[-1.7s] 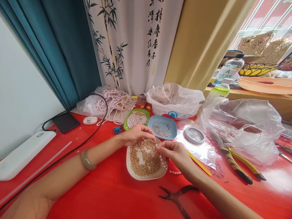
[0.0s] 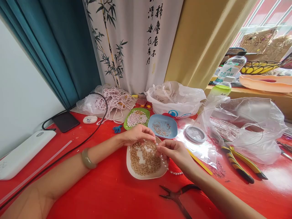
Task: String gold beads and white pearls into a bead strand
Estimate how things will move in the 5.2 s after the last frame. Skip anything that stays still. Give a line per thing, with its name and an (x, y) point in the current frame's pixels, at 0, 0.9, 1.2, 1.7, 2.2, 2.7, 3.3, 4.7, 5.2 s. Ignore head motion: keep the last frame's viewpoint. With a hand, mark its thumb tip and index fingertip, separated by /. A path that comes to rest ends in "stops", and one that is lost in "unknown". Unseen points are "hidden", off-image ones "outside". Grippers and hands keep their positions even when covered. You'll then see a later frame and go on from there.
left hand: (156, 140)/(155, 141) (134, 126)/(135, 126) (142, 125)/(143, 125) (156, 136)/(156, 135) (155, 137)/(157, 135) (155, 137)/(157, 136) (155, 138)/(155, 136) (155, 139)/(156, 137) (155, 136)/(155, 135)

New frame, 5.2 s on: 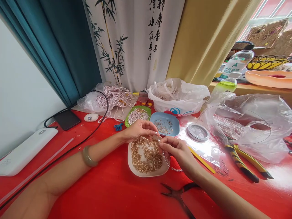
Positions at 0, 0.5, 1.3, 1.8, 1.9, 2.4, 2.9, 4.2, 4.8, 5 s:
left hand: (157, 134)/(157, 133) (157, 137)/(158, 134) (156, 138)/(157, 135) (157, 138)/(157, 136) (157, 138)/(157, 136) (157, 139)/(157, 136) (157, 140)/(157, 137) (155, 158)/(158, 158) (159, 136)/(158, 135) (158, 136)/(159, 134)

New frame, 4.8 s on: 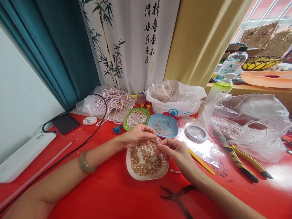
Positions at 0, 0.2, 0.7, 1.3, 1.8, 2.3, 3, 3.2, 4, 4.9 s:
left hand: (156, 138)/(156, 137) (156, 138)/(157, 136) (157, 139)/(157, 137) (156, 139)/(156, 138) (156, 140)/(156, 138) (155, 141)/(155, 136) (140, 122)/(141, 123) (140, 125)/(141, 125) (155, 134)/(156, 133) (157, 141)/(157, 139)
right hand: (158, 144)/(160, 151) (157, 145)/(159, 152) (158, 145)/(160, 153) (157, 146)/(160, 153) (156, 146)/(160, 153) (155, 147)/(157, 145) (156, 148)/(157, 139) (155, 148)/(156, 145) (159, 143)/(157, 146) (158, 144)/(156, 150)

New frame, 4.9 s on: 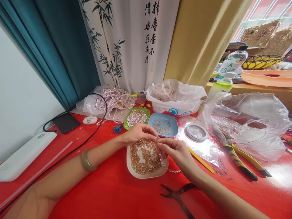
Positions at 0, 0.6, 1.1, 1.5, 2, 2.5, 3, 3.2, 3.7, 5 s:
pearl and gold bead strand: (163, 163) (163, 163) (164, 163) (165, 157) (165, 158) (165, 161) (158, 136) (156, 134) (153, 133) (156, 126)
left hand: (157, 140)/(157, 138) (158, 137)/(158, 138) (160, 137)/(159, 138) (161, 132)/(160, 136) (164, 143)/(162, 143) (162, 147)/(161, 145) (146, 116)/(143, 116) (144, 114)/(140, 114) (140, 110)/(138, 109) (139, 110)/(136, 110)
right hand: (158, 143)/(156, 148) (161, 141)/(155, 142) (159, 143)/(158, 147) (162, 140)/(161, 141) (162, 140)/(163, 144) (164, 139)/(164, 143) (163, 139)/(157, 145) (164, 140)/(159, 144) (162, 149)/(156, 146) (171, 138)/(164, 135)

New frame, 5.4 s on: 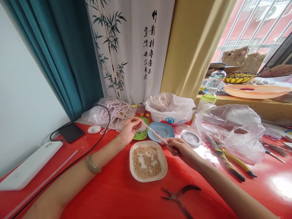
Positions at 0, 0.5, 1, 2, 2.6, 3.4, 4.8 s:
pearl and gold bead strand: (156, 133) (156, 133) (156, 133) (158, 138) (160, 138) (159, 140) (160, 142)
left hand: (141, 121)/(138, 121) (141, 122)/(139, 122) (142, 123)/(140, 123) (147, 128)/(144, 128) (147, 130)/(145, 130) (149, 130)/(146, 131) (151, 132)/(148, 133)
right hand: (169, 144)/(163, 145) (169, 142)/(165, 147) (169, 142)/(165, 147) (170, 145)/(169, 150) (170, 143)/(168, 148) (168, 147)/(170, 154) (166, 144)/(162, 150)

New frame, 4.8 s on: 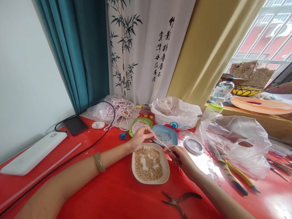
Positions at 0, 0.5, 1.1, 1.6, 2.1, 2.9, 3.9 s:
pearl and gold bead strand: (164, 145) (165, 147) (164, 147) (164, 148) (164, 147) (165, 147) (166, 151)
left hand: (155, 134)/(152, 135) (158, 137)/(154, 137) (159, 138)/(155, 138) (159, 138)/(156, 139) (161, 141)/(158, 142) (165, 144)/(160, 144) (166, 147)/(161, 147)
right hand: (170, 148)/(165, 153) (170, 151)/(166, 156) (168, 150)/(162, 154) (168, 151)/(164, 153) (169, 151)/(167, 154) (171, 152)/(167, 154) (169, 154)/(168, 158)

